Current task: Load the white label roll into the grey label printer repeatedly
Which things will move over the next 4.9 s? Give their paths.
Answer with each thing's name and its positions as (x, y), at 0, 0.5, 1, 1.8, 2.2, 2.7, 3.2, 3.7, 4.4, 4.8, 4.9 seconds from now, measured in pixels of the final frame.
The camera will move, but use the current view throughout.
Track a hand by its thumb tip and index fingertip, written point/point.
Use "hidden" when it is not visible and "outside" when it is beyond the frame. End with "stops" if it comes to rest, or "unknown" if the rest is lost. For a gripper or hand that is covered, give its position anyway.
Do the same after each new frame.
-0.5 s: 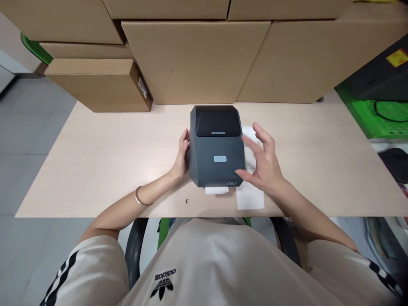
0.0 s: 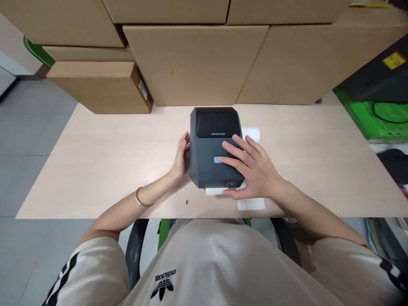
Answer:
grey label printer: (216, 147) (215, 139) (215, 125) (214, 127) (214, 128) (213, 126) (213, 126) (213, 125) (212, 126) (217, 147) (217, 146)
small narrow white label roll: hidden (213, 141) (213, 141) (275, 142) (265, 142) hidden hidden hidden (263, 143) stops
large wide white label roll: (251, 134) (251, 134) (251, 134) (251, 134) (251, 134) (253, 134) (210, 130) (213, 139) stops
right hand: (221, 187)/(214, 159) (248, 128)/(227, 112) (224, 53)/(222, 19) (272, 145)/(265, 139) (260, 142)/(253, 133) (252, 146)/(241, 132) (213, 141)/(199, 116) (209, 121)/(205, 96) (251, 16)/(222, 27) (218, 157)/(216, 114) (217, 167)/(218, 115)

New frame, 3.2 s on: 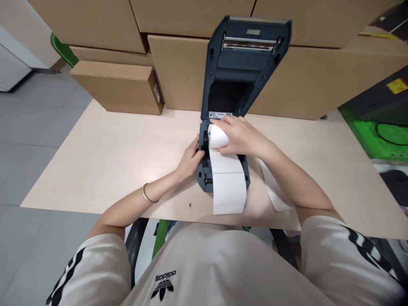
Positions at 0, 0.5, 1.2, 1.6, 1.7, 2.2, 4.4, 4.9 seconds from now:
grey label printer: (222, 132) (222, 131) (223, 132) (225, 152) (225, 152) (224, 153) (224, 154) (230, 147)
large wide white label roll: (219, 136) (221, 144) stops
left hand: (203, 151)/(209, 133) (204, 151)/(208, 132) (206, 150)/(209, 130) (195, 139)/(197, 124) (204, 147)/(197, 126) (207, 161)/(199, 130) (196, 142)/(207, 130) unknown
right hand: (220, 146)/(208, 122) (220, 127)/(218, 103) (277, 40)/(244, 44) (227, 162)/(228, 121) (224, 172)/(229, 122) (218, 180)/(229, 132) (240, 196)/(236, 156) (266, 177)/(250, 124)

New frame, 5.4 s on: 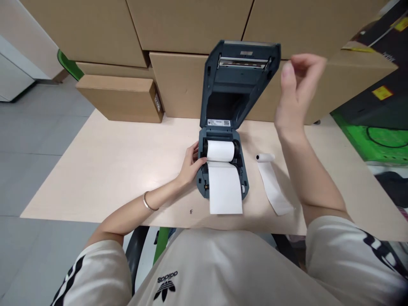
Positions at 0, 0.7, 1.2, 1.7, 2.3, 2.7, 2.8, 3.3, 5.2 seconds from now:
grey label printer: (221, 136) (223, 136) (221, 140) (221, 140) (221, 140) (221, 139) (220, 139) (221, 139) (228, 149)
small narrow white label roll: (265, 157) hidden hidden (264, 158) (240, 151) (215, 146) (214, 143) (220, 146) (221, 153)
large wide white label roll: (221, 151) (232, 140) (255, 145) stops
right hand: (287, 70)/(276, 64) (230, 155)/(224, 128) (253, 154)/(243, 141) (265, 163)/(257, 151) (244, 159)/(236, 151) (217, 138)/(211, 139) (218, 136)/(211, 138) (227, 180)/(222, 184) (265, 99)/(247, 108)

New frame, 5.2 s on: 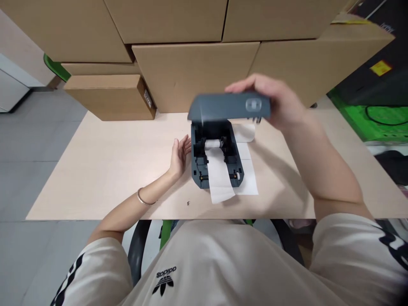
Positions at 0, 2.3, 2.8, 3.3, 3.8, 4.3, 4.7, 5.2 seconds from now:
grey label printer: (217, 139) (214, 129) stops
small narrow white label roll: (213, 144) (213, 144) (210, 146) (264, 146) (260, 143) stops
large wide white label roll: (244, 133) (244, 133) (244, 133) (244, 133) (244, 131) (255, 126) (211, 133) (209, 141)
right hand: (246, 82)/(233, 95) (254, 54)/(246, 89) (212, 148)/(211, 146) (263, 150)/(258, 147) (243, 140)/(242, 118) (256, 144)/(241, 127) (216, 146)/(200, 128) (204, 159)/(200, 143)

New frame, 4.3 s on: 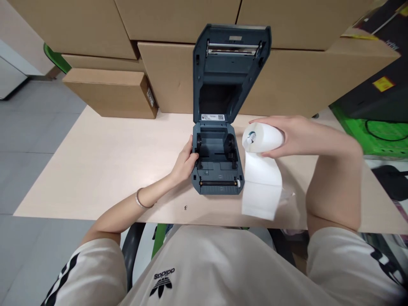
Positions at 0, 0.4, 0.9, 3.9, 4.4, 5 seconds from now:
grey label printer: (215, 135) (216, 134) (215, 133) (218, 155) (217, 154) (217, 136)
large wide white label roll: (263, 138) (214, 139) (214, 147) hidden hidden (215, 145)
right hand: (258, 152)/(244, 134) (217, 151)/(202, 131) (204, 164)/(201, 147) (224, 182)/(218, 168) (217, 196)/(206, 188) (242, 83)/(232, 80)

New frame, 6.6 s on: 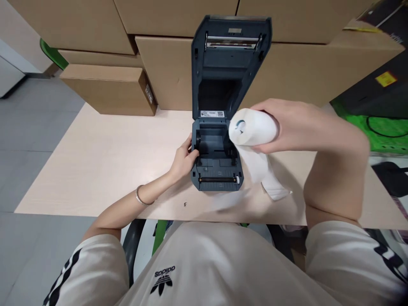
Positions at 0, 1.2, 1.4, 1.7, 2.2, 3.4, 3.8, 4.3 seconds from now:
small narrow white label roll: hidden (299, 155) (263, 147) (211, 138) (210, 140) (213, 145) stops
large wide white label roll: (253, 128) (248, 137) stops
right hand: (250, 145)/(243, 120) (279, 151)/(272, 145) (251, 151)/(247, 140) (212, 140)/(207, 135) (214, 131)/(204, 135) (218, 188)/(205, 178) (221, 197)/(208, 196) (219, 188)/(213, 174)

